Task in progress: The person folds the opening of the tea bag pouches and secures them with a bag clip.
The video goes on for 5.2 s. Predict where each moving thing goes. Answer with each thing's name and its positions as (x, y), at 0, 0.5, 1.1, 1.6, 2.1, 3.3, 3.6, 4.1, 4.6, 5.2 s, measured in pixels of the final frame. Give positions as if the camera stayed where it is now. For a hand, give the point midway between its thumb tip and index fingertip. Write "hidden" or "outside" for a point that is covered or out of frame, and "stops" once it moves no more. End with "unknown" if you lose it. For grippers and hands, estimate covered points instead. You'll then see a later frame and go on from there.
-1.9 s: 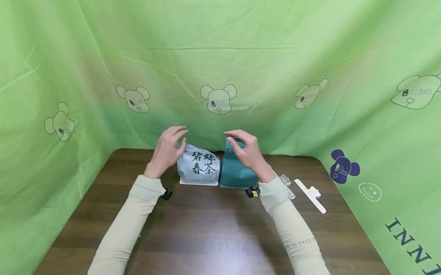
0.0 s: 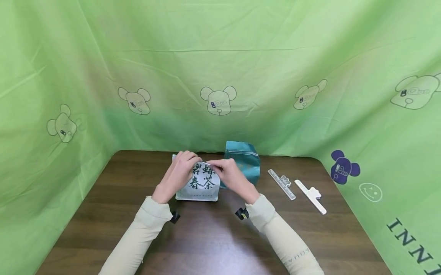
left hand: (206, 162) (219, 167) (222, 167) (222, 166) (222, 167) (209, 165) stops
right hand: (219, 166) (221, 169) (224, 172) (226, 170) (225, 169) (224, 170) (224, 173) (223, 176) stops

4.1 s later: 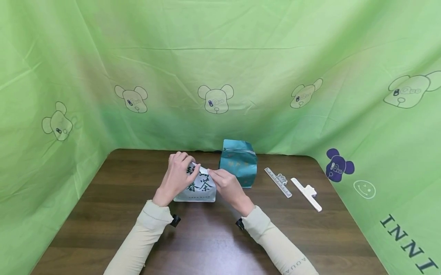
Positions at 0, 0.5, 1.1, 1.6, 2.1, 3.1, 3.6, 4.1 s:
right hand: (220, 174) (219, 175) (218, 176) (216, 174) (215, 174) (208, 169) (208, 167) (210, 166)

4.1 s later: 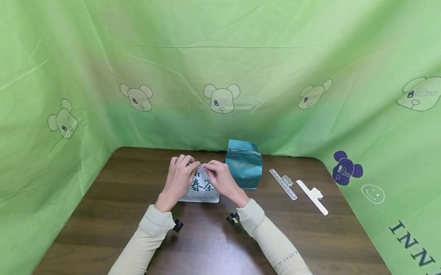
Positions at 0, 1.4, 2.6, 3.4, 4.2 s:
right hand: (215, 167) (217, 169) (219, 171) (221, 171) (223, 173)

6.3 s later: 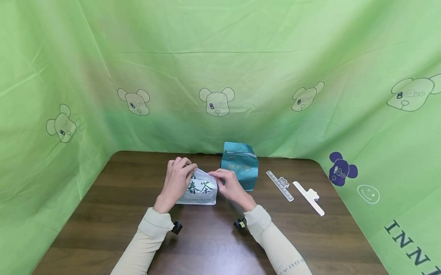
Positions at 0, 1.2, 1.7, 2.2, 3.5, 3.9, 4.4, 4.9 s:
right hand: (222, 176) (210, 171) (211, 170) (214, 170) (218, 174) (220, 175) stops

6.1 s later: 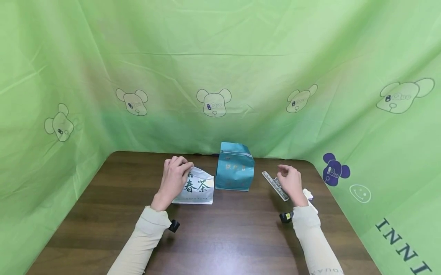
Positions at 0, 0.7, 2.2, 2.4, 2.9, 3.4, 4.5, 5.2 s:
clear plastic bag clip: (276, 185) (276, 184) (276, 185) (276, 182) (275, 178) (262, 181) (225, 174) (219, 178)
right hand: (291, 169) (290, 187) (286, 179) (286, 178) (286, 178) (274, 183) (240, 174) (232, 176)

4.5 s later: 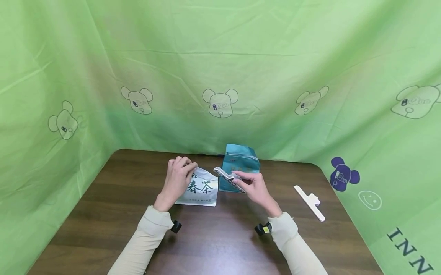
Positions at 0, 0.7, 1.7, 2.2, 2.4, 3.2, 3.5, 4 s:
clear plastic bag clip: (230, 178) (224, 181) (210, 174) (209, 173) (209, 173) (205, 171) stops
left hand: (209, 168) (209, 168) (208, 167) (206, 163) (205, 163) (202, 160) stops
right hand: (245, 177) (237, 179) (225, 173) (223, 171) (223, 171) (220, 168) stops

